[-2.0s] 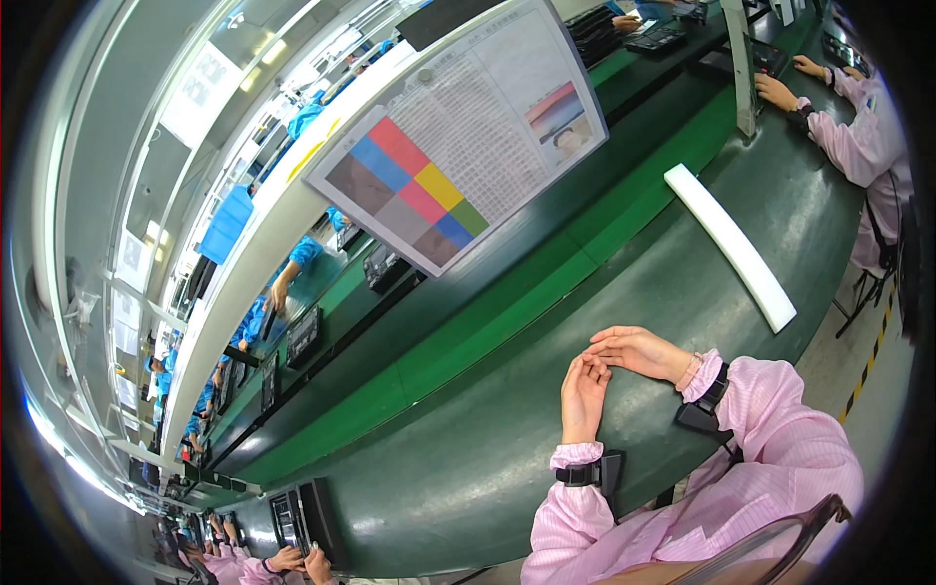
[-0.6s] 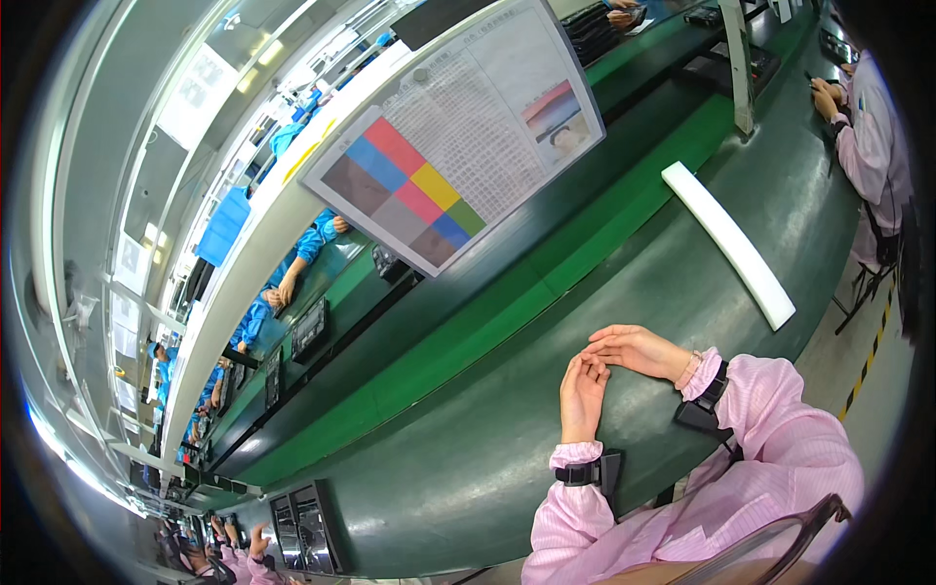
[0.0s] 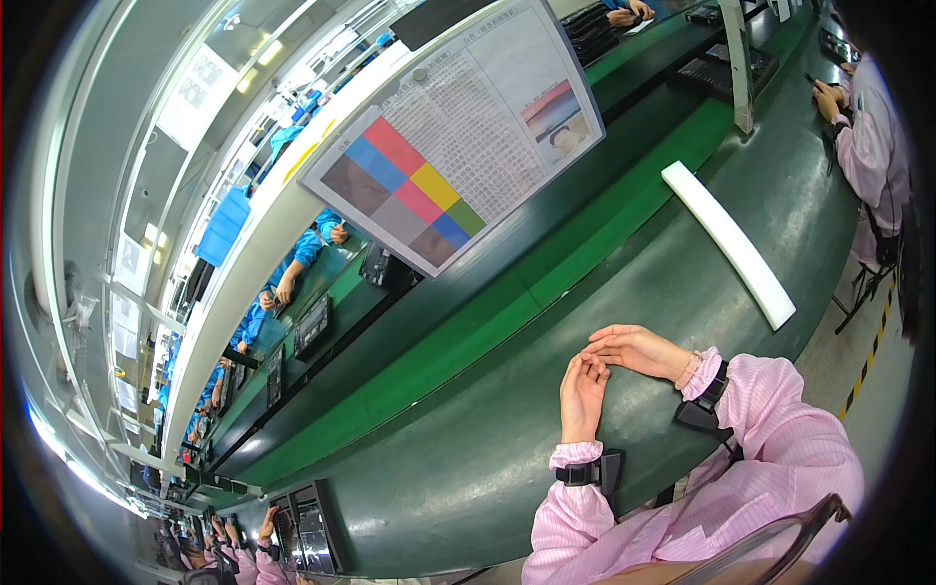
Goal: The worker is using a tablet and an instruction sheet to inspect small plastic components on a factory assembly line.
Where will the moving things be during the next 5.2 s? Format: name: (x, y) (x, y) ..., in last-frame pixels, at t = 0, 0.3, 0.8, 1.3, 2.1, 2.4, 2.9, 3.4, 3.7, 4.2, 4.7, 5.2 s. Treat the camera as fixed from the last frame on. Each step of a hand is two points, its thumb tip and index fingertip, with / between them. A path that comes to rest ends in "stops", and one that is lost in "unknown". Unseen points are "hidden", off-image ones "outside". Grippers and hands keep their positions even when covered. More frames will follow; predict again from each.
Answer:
white foam strip: (734, 241) (734, 241) (734, 241) (734, 241) (734, 241) (734, 241) (734, 241) (737, 240) (755, 242) (775, 243) stops
black two-slot tablet tray: (727, 72) (727, 72) (727, 72) (727, 72) (727, 72) (727, 72) (727, 72) (727, 72) (727, 72) (727, 72) (679, 105) (660, 136)
left hand: (576, 360)/(586, 357) (577, 360)/(585, 357) (576, 361)/(584, 357) (576, 357)/(585, 356) (584, 351)/(594, 350) (580, 354)/(590, 352) (577, 356)/(587, 357) (576, 357)/(586, 358) (575, 358)/(586, 357) (577, 356)/(586, 356) (585, 349)/(595, 345) (589, 342)/(598, 340)
right hand: (608, 339)/(594, 340) (608, 339)/(594, 340) (607, 341)/(592, 341) (611, 329)/(595, 330) (600, 346)/(583, 347) (599, 347)/(582, 347) (610, 338)/(596, 332) (728, 284)/(722, 266) (744, 274)/(744, 255) (716, 201)/(715, 195) (686, 161)/(681, 148) (655, 188)/(651, 172)

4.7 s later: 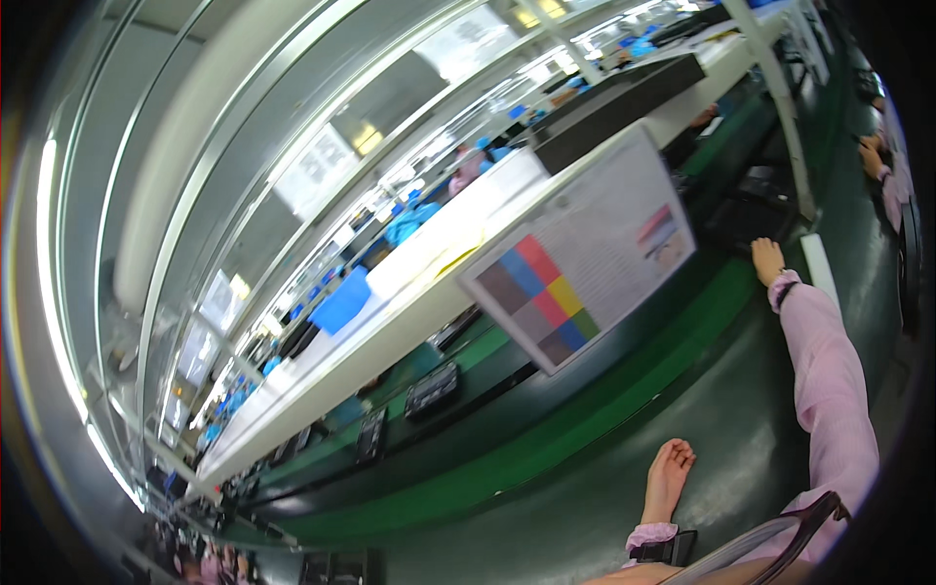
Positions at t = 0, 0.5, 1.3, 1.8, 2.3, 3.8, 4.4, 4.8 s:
white foam strip: (819, 271) (819, 271) (819, 271) (819, 271) (819, 271) (809, 318) (686, 444) (686, 439)
black two-slot tablet tray: (752, 209) (738, 242) (687, 418) (701, 454) (690, 486) (686, 488) (695, 465) (695, 465)
black tablet: hidden hidden (646, 452) (644, 496) (644, 504) stops
left hand: (668, 446)/(678, 442) (673, 439)/(682, 436) (616, 494)/(583, 480) (593, 544)/(566, 520) (571, 564)/(553, 536) outside/(576, 576) outside/(619, 573) (657, 584)/(645, 564)
right hand: (761, 261)/(756, 248) (735, 291)/(731, 276) (709, 491)/(706, 469) (728, 517)/(726, 495) (715, 469)/(709, 439) (840, 381)/(829, 344) (711, 532)/(702, 500) (722, 522)/(711, 492)

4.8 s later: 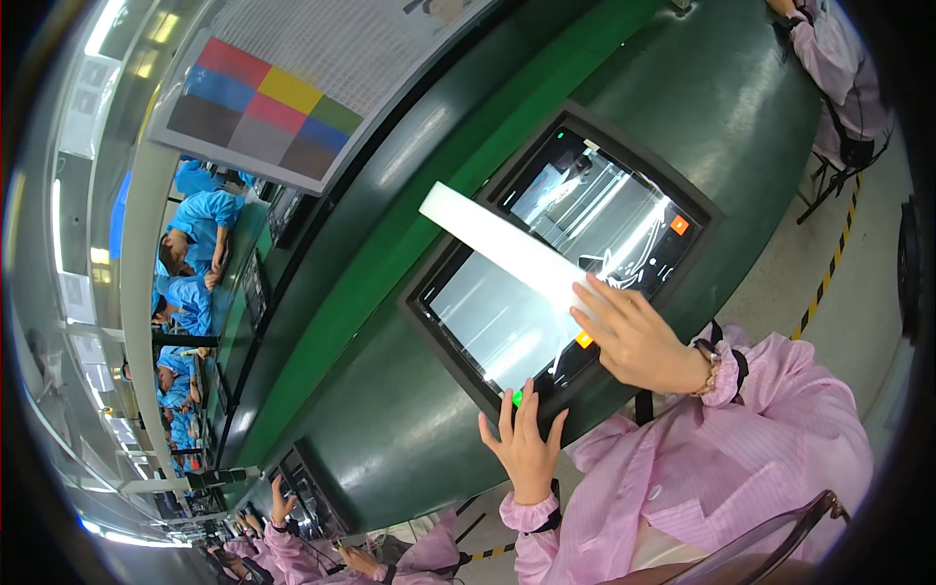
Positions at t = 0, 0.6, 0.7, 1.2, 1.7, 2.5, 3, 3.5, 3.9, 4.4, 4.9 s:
white foam strip: (519, 254) (612, 144) (610, 143) (606, 140) (626, 112) (672, 116) stops
black two-slot tablet tray: (556, 263) (556, 263) (556, 263) (556, 263) (556, 263) (551, 276) (552, 270) (580, 264) stops
black tablet: (497, 319) (497, 319) (497, 319) (497, 319) (497, 319) (497, 319) (504, 327) (490, 321) (531, 330) (569, 347) (512, 321)
left hand: (560, 412)/(535, 394) (640, 345)/(626, 316) (641, 343)/(629, 311) (510, 366)/(478, 337) (478, 353)/(441, 326) (557, 429)/(484, 407) (555, 418)/(487, 406) (500, 422)/(445, 409) (482, 402)/(486, 365) (514, 395)/(522, 358) (492, 371)/(497, 362)
right hand: (611, 343)/(586, 307) (684, 239)/(660, 197) (684, 239)/(660, 196) (687, 238)/(660, 195) (711, 208)/(686, 171) (579, 224)/(548, 204) (539, 290)/(548, 274) (496, 288)/(512, 290) (566, 297)/(573, 301) (571, 224)/(555, 190) (534, 225)/(505, 260)

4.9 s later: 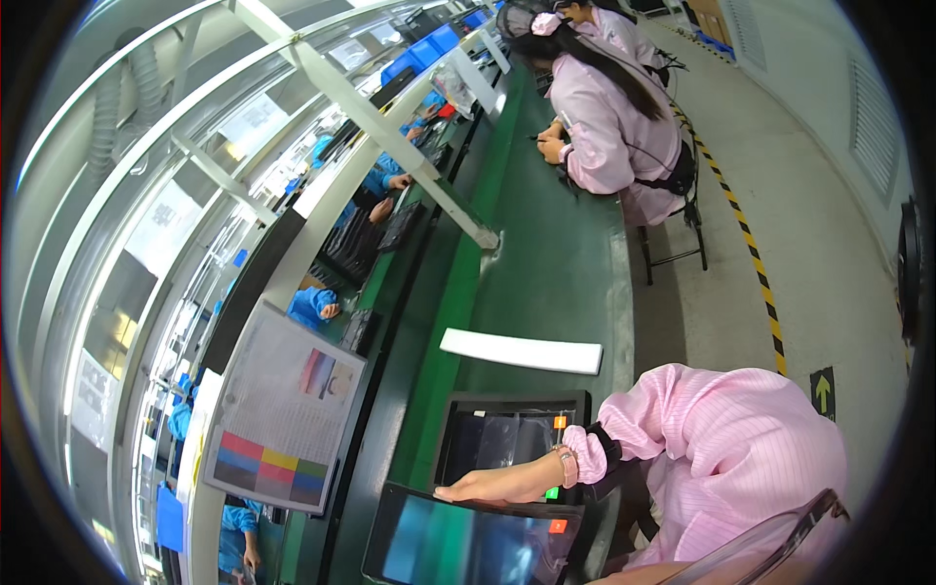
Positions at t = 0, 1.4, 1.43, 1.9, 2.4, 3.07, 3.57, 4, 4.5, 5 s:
black tablet: (471, 544) (343, 475) (343, 475) (390, 502) (405, 505) (404, 515) (399, 517) stops
left hand: (475, 576)/(478, 571) (411, 540)/(401, 534) (412, 540)/(399, 533) (377, 555)/(355, 552) (393, 565)/(367, 560) (493, 581)/outside stops
right hand: (440, 489)/(443, 513) (326, 412)/(324, 434) (327, 412)/(325, 434) (376, 433)/(372, 453) (398, 435)/(402, 455) (399, 444)/(409, 472) (397, 452)/(398, 475) stops

